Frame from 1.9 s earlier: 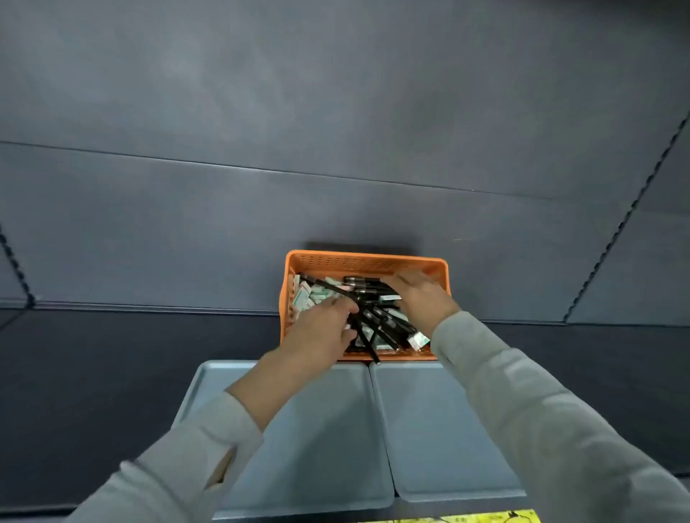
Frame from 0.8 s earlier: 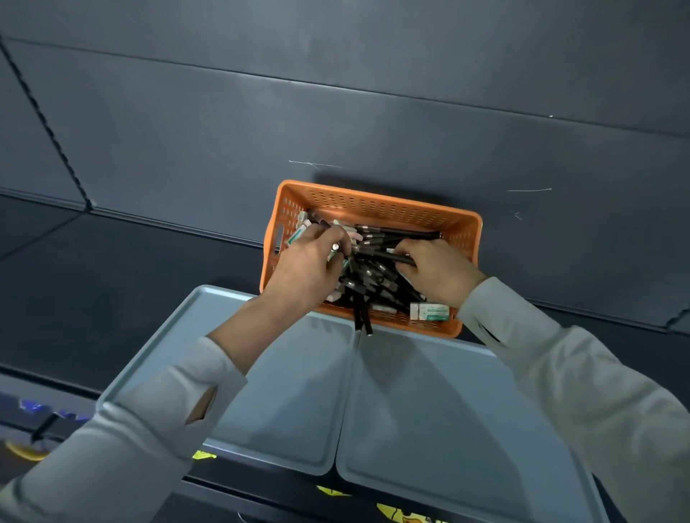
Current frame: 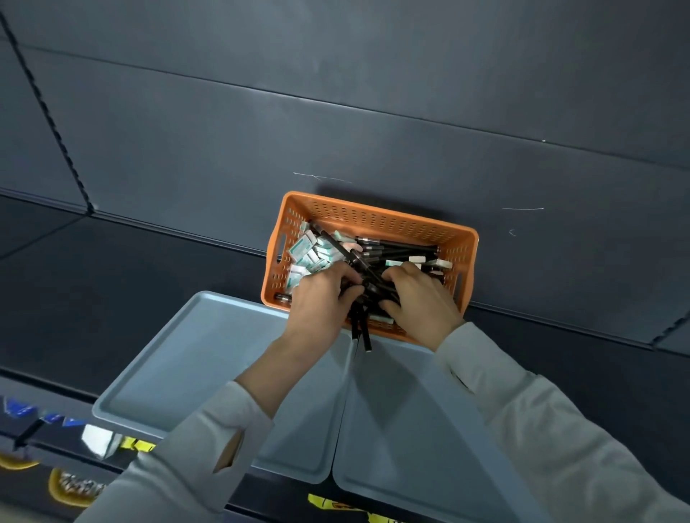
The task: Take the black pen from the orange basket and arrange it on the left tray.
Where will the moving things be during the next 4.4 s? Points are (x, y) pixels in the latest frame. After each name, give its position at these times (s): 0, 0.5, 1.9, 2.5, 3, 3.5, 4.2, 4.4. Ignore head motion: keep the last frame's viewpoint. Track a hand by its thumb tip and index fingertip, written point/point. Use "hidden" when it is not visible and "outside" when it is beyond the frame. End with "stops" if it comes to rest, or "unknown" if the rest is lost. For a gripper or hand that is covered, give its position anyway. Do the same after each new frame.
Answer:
small bunch of black pens: (345, 286) (319, 255) (239, 341) (242, 352) (251, 345) hidden hidden hidden
bunch of black pens: (372, 275) (386, 235) (290, 375) (283, 370) (282, 379) stops
few black pens: hidden hidden (350, 312) (350, 312) (353, 323) (342, 308) (342, 289) (338, 269)
few black pens: hidden hidden hidden hidden (394, 316) (411, 256) (388, 246) (380, 236)
left hand: (357, 284)/(357, 277) (331, 270)/(340, 257) (234, 370)/(237, 333) (255, 417)/(268, 358) (322, 316)/(349, 290) (342, 290)/(359, 292) (344, 288)/(347, 278) (333, 278)/(341, 269)
right hand: (380, 298)/(383, 274) (382, 256)/(388, 249) (281, 377)/(288, 348) (278, 381)/(282, 349) (409, 327)/(386, 306) (406, 277)/(406, 261) (408, 251)/(400, 240) (404, 251)/(401, 236)

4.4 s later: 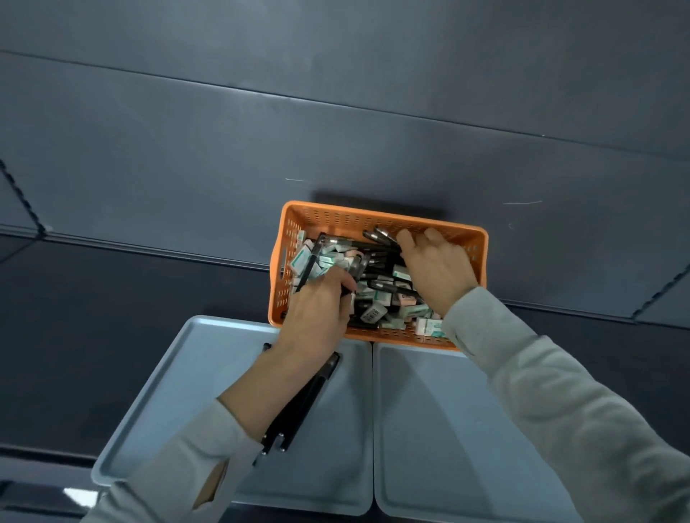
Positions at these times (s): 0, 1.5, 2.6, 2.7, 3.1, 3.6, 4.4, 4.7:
few black pens: (350, 280) (259, 397) hidden hidden hidden hidden hidden hidden
few black pens: (386, 240) (330, 399) hidden hidden hidden hidden hidden hidden
handful of black pens: hidden hidden (388, 258) (386, 258) (350, 273) (348, 275) (233, 323) (247, 347)
pair of black pens: hidden hidden (419, 251) (415, 251) (389, 261) (380, 244) (349, 369) (333, 402)
left hand: (346, 291)/(353, 280) (259, 389)/(254, 357) (357, 267)/(369, 246) (350, 267)/(364, 245) (296, 280)/(319, 251) (325, 287)/(329, 277) (206, 358)/(214, 364) (216, 377)/(228, 375)
right hand: (412, 255)/(407, 239) (337, 365)/(346, 335) (444, 266)/(436, 251) (442, 269)/(431, 249) (395, 275)/(395, 255) (405, 266)/(400, 247) (348, 384)/(360, 362) (323, 388)/(344, 386)

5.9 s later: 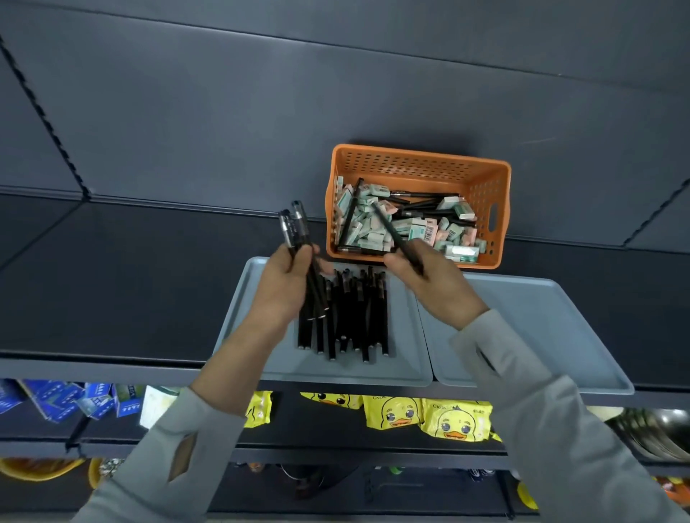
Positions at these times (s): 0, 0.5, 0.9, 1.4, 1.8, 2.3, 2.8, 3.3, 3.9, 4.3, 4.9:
orange plastic basket: (417, 206) (417, 206) (417, 206) (417, 206) (417, 206) (417, 206) (417, 206) (417, 206) (417, 206) (419, 231) (422, 228)
handful of black pens: (304, 262) (303, 304) (297, 305) (312, 299) hidden hidden hidden hidden hidden hidden hidden
single black pen: (398, 239) (371, 309) (361, 330) (357, 327) hidden hidden hidden hidden hidden hidden hidden
single black pen: (350, 212) (350, 212) (350, 212) (350, 212) hidden hidden hidden hidden hidden (376, 197) (371, 245)
bundle of black pens: hidden hidden hidden hidden hidden hidden (410, 203) (417, 195) (417, 195) (421, 206) (427, 206)
left hand: (303, 244)/(316, 248) (304, 302)/(288, 288) (294, 312)/(290, 285) (309, 306)/(305, 270) (391, 235)/(389, 201) (384, 234)/(383, 193) (384, 217)/(366, 192) (364, 218)/(368, 187) (361, 206)/(370, 190) (358, 211)/(371, 187) (365, 227)/(374, 219)
right hand: (386, 254)/(396, 267) (361, 282)/(375, 292) (352, 313)/(364, 289) (392, 278)/(391, 268) (442, 210)/(420, 182) (424, 221)/(419, 203) (435, 207)/(423, 194) (443, 206)/(431, 196) (445, 220)/(429, 185) (452, 217)/(435, 204) (420, 223)/(411, 231)

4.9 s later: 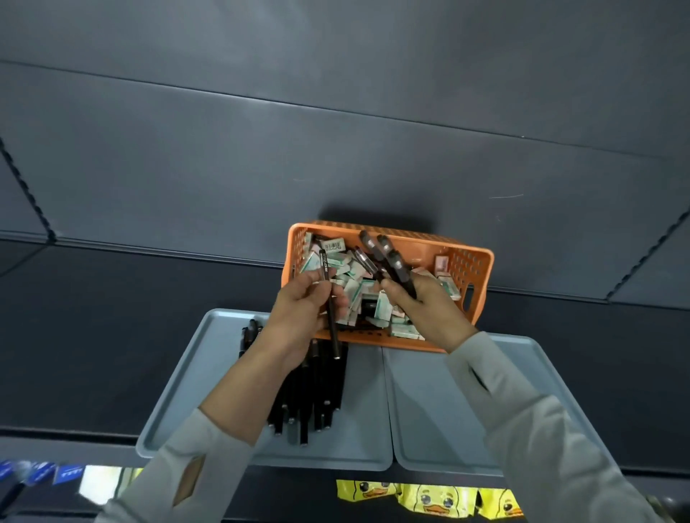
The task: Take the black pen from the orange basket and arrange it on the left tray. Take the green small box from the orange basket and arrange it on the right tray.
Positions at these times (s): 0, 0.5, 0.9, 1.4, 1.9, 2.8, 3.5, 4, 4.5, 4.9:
single black pen: (330, 304) (306, 327) (240, 333) (234, 354) (226, 360) (211, 377) hidden hidden hidden hidden
bundle of black pens: (390, 264) (352, 311) (255, 332) (246, 360) (243, 366) (233, 372) hidden hidden hidden hidden
single black pen: hidden (370, 321) (362, 313) (355, 398) (354, 390) (344, 414) hidden hidden hidden hidden
small green box: hidden hidden hidden hidden hidden hidden hidden (411, 279) (425, 319) (424, 369)
small green box: hidden hidden hidden hidden hidden hidden hidden hidden (385, 290) (396, 329)
small green box: hidden hidden hidden hidden hidden hidden hidden hidden (350, 276) (354, 323)
left hand: (326, 284)/(334, 276) (328, 292)/(331, 310) (249, 292)/(258, 305) (246, 359)/(218, 321) (244, 380)/(232, 337) (388, 309)/(399, 285) (346, 298)/(345, 266) (335, 288)/(341, 262) (361, 279)/(368, 264) (371, 325)/(371, 310)
right hand: (383, 281)/(375, 288) (337, 312)/(327, 336) (350, 330)/(360, 344) (346, 384)/(357, 372) (348, 396)/(354, 375) (437, 291)/(422, 269) (406, 296)/(405, 286) (409, 282)/(412, 276) (420, 318)/(424, 300) (427, 379)/(421, 363)

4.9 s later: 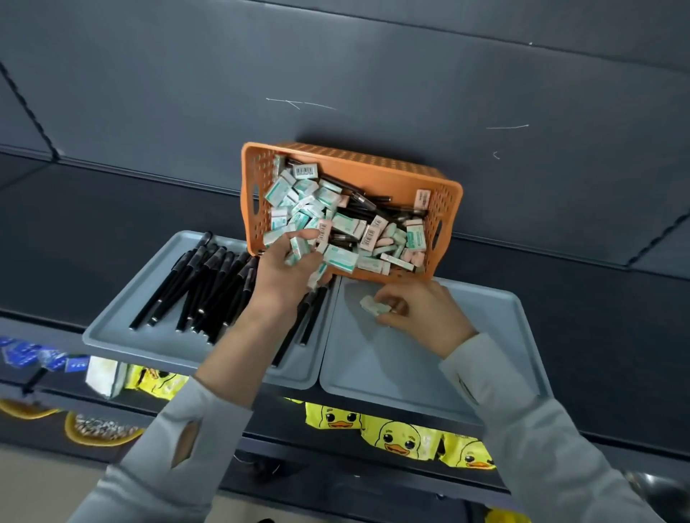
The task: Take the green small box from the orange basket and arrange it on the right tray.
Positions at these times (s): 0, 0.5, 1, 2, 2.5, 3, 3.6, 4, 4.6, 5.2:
small green box: (375, 306) (366, 287) stops
small green box: (341, 259) (339, 280) (377, 318) (366, 305) (361, 299) stops
small green box: hidden (315, 293) (315, 280) (346, 299) (355, 338) (355, 313) stops
small green box: hidden hidden hidden (310, 288) (311, 302) (315, 301) (352, 344) (366, 333) (363, 331) (359, 330)
small green box: (301, 249) (299, 266) (294, 261) (322, 280) (316, 274) (306, 276) (308, 293) (338, 323) (363, 352) (357, 348)
left hand: (320, 254)/(319, 237) (317, 274)/(318, 257) (311, 260)/(316, 250) (339, 293)/(342, 269) (318, 282)/(326, 261) (322, 274)/(322, 274) (303, 295)/(314, 265) (335, 315)/(330, 290) (347, 370)/(360, 345) (303, 251)/(298, 208)
right hand: (378, 316)/(376, 302) (368, 274)/(361, 276) (376, 310)/(364, 295) (355, 293)/(354, 282) (358, 341)/(366, 317) (356, 304)/(359, 306) (366, 344)/(366, 337) (387, 321)/(380, 312) (383, 328)/(374, 314) (360, 233)/(352, 203)

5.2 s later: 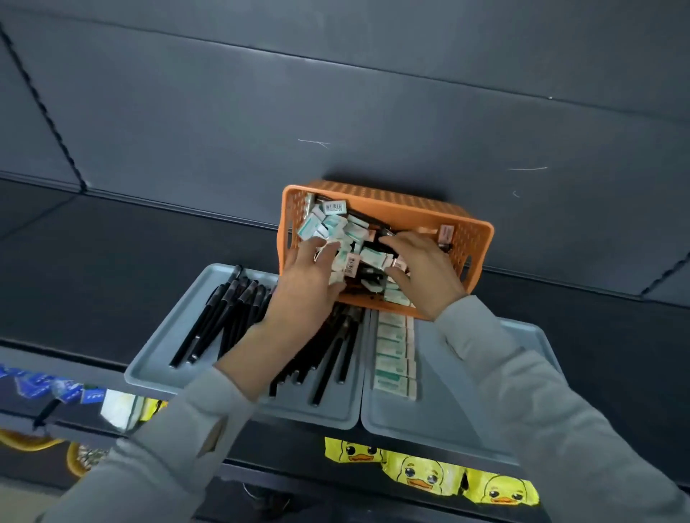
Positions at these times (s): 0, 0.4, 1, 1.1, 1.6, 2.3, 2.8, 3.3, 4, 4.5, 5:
handful of small green boxes: hidden hidden (336, 225) (337, 225) (344, 219) (354, 321) (386, 355) (403, 355) (390, 355) (395, 357) (406, 361)
small green box: hidden hidden hidden hidden (378, 236) (458, 360) (434, 336) (441, 341) (454, 348) stops
small green box: hidden hidden hidden hidden hidden hidden hidden (434, 338) (433, 342) (452, 356) (452, 356)
small green box: hidden hidden hidden hidden hidden hidden hidden hidden hidden (433, 328) (498, 346)
left hand: (337, 286)/(332, 245) (324, 231)/(326, 194) (323, 251)/(345, 220) (322, 249)/(344, 225) (324, 245)/(349, 223) (365, 289)/(358, 280) (386, 332)/(391, 324) (409, 317)/(413, 317) (387, 318)/(394, 315) (397, 318)/(410, 311) (406, 323)/(418, 304)
right hand: (391, 268)/(383, 239) (352, 253)/(352, 228) (396, 272)/(377, 252) (397, 270)/(375, 248) (397, 252)/(385, 233) (461, 366)/(451, 346) (441, 333)/(435, 333) (435, 336)/(424, 313) (438, 345)/(434, 335) (439, 329)/(437, 321) (510, 345)/(501, 337)

